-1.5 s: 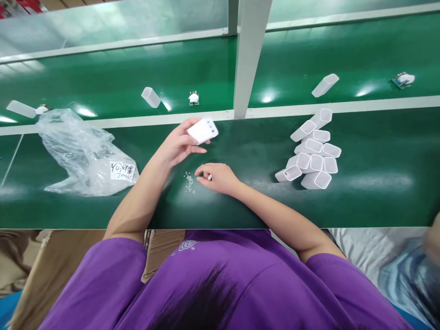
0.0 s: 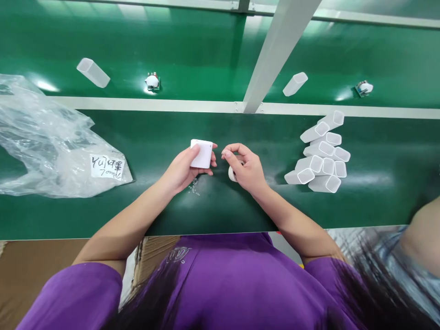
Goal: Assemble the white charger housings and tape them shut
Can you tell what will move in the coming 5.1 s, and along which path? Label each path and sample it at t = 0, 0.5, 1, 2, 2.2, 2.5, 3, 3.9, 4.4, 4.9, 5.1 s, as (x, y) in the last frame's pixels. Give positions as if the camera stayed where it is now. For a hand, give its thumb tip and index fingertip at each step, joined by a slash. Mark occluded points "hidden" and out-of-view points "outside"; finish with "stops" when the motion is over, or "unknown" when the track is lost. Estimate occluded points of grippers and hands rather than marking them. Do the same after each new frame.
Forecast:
white charger housing: (201, 154) (214, 166) (213, 169) (208, 161) (208, 163) (205, 164) (208, 169) (208, 170) (203, 152) (186, 80) (186, 79)
small white tape roll: (234, 172) (238, 172) (238, 171) (237, 179) (249, 159) (235, 157) (232, 165) (229, 169) (231, 154) (225, 158) (224, 158)
left hand: (204, 143)/(214, 146) (227, 177)/(217, 158) (229, 182)/(213, 161) (214, 165)/(211, 151) (213, 156)/(214, 153) (216, 162)/(209, 156) (220, 168)/(215, 162) (217, 173)/(212, 163) (214, 159)/(201, 142) (191, 89)/(180, 71) (197, 81)/(178, 69)
right hand: (223, 149)/(223, 156) (225, 158)/(221, 161) (224, 162)/(222, 161) (221, 158)/(215, 151) (249, 128)/(239, 139) (228, 147)/(230, 150) (227, 159)/(223, 154) (224, 165)/(219, 160) (227, 143)/(224, 145) (219, 150)/(216, 153) (218, 151)/(215, 154)

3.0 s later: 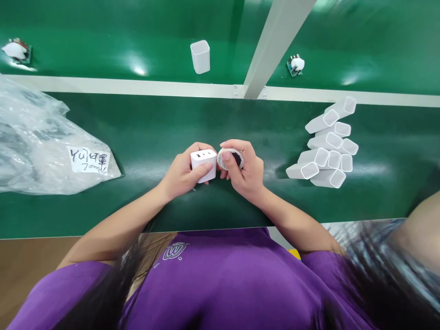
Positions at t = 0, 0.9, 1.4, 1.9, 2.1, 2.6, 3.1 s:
white charger housing: (203, 164) (203, 165) (198, 144) (175, 54) (176, 54) (151, 51) (121, 47)
small white tape roll: (230, 159) (227, 165) (230, 146) (222, 151) (222, 151) (219, 153) (218, 159)
left hand: (216, 163)/(211, 155) (214, 168)/(208, 157) (210, 152)/(195, 132) (182, 68)/(168, 44) (189, 57)/(166, 41) (191, 43)/outside (177, 101)/(179, 85)
right hand: (224, 153)/(220, 146) (221, 160)/(216, 154) (225, 133)/(221, 136) (216, 142)/(212, 145) (215, 143)/(211, 146) (214, 145)/(209, 148) (205, 152)/(209, 152)

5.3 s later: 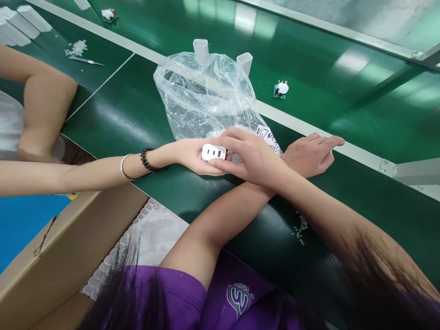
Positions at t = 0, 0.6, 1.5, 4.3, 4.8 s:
left hand: (326, 150)/(341, 147) (327, 149)/(338, 142) (295, 159)/(302, 165) unknown

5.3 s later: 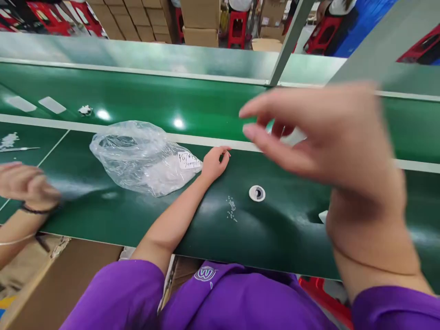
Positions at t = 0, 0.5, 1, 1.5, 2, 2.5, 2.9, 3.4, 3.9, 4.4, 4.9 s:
white charger housing: hidden (332, 215) (332, 215) (287, 172) (225, 166) (229, 167) (225, 164) (230, 167) (241, 180) (238, 180) (248, 184)
small white tape roll: (257, 193) (257, 200) (268, 215) (264, 206) (244, 199) (246, 197) (248, 196) (251, 194) (270, 184) (268, 186) (272, 185)
left hand: (225, 153)/(229, 150) (239, 160)/(243, 160) (329, 211)/(329, 189) (286, 181)/(287, 170) (238, 174)/(227, 159) (240, 173)/(226, 160) (233, 160)/(224, 158) (226, 153)/(241, 165) (243, 166)/(254, 176) (237, 165)/(251, 175) (259, 191)/(250, 178)
right hand: (248, 142)/(244, 135) (252, 203)/(248, 195) (259, 204)/(261, 217) (255, 207)/(254, 209) (237, 199)/(232, 197) (236, 194)/(234, 203) (234, 193)/(233, 201) (241, 191)/(240, 194) (263, 178)/(259, 180) (260, 178)/(256, 181) (266, 178)/(261, 182)

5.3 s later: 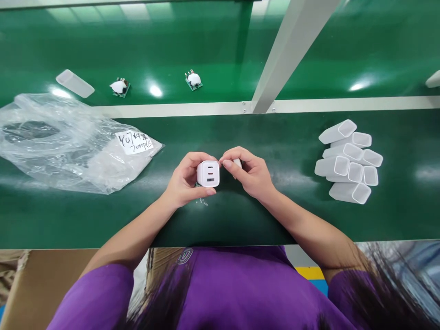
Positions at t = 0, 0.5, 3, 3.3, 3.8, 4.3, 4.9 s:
white charger housing: (208, 173) (214, 171) (203, 161) (206, 170) (207, 176) (214, 175) (208, 173)
small white tape roll: (236, 165) (239, 161) (233, 166) (239, 170) (239, 175) (244, 178) (238, 186)
left hand: (218, 190)/(211, 161) (197, 161)/(220, 159) (220, 178)/(203, 156) (221, 181)/(202, 158) (226, 192)/(208, 165) (228, 190)/(214, 165) (225, 190)/(204, 163)
right hand: (224, 161)/(221, 164) (226, 155)/(224, 159) (218, 165)/(221, 166) (223, 163)/(220, 165) (223, 169)/(220, 172) (227, 169)/(221, 171) (225, 176)/(211, 172)

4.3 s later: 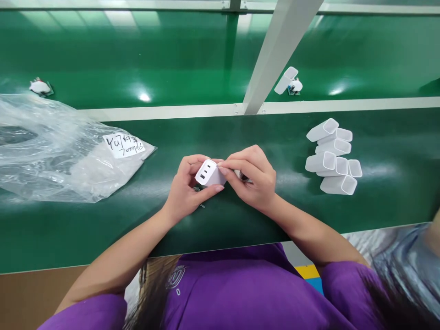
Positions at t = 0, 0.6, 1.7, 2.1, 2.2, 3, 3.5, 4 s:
white charger housing: (210, 173) (204, 173) (195, 167) (202, 173) (201, 174) (208, 186) (207, 195) (208, 195)
small white tape roll: (241, 174) (235, 183) (233, 163) (231, 157) (229, 160) (232, 175) (234, 187) (233, 185)
left hand: (226, 188)/(210, 164) (222, 189)/(200, 163) (207, 168)/(195, 156) (218, 180)/(203, 165) (216, 179)/(205, 166) (216, 182)/(215, 174) (220, 196)/(213, 186) (216, 196)/(211, 183)
right hand: (224, 167)/(218, 169) (221, 174)/(207, 170) (222, 156)/(224, 158) (228, 148)/(229, 155) (222, 156)/(229, 157) (222, 165)/(223, 168) (217, 180)/(221, 180) (222, 172)/(222, 176)

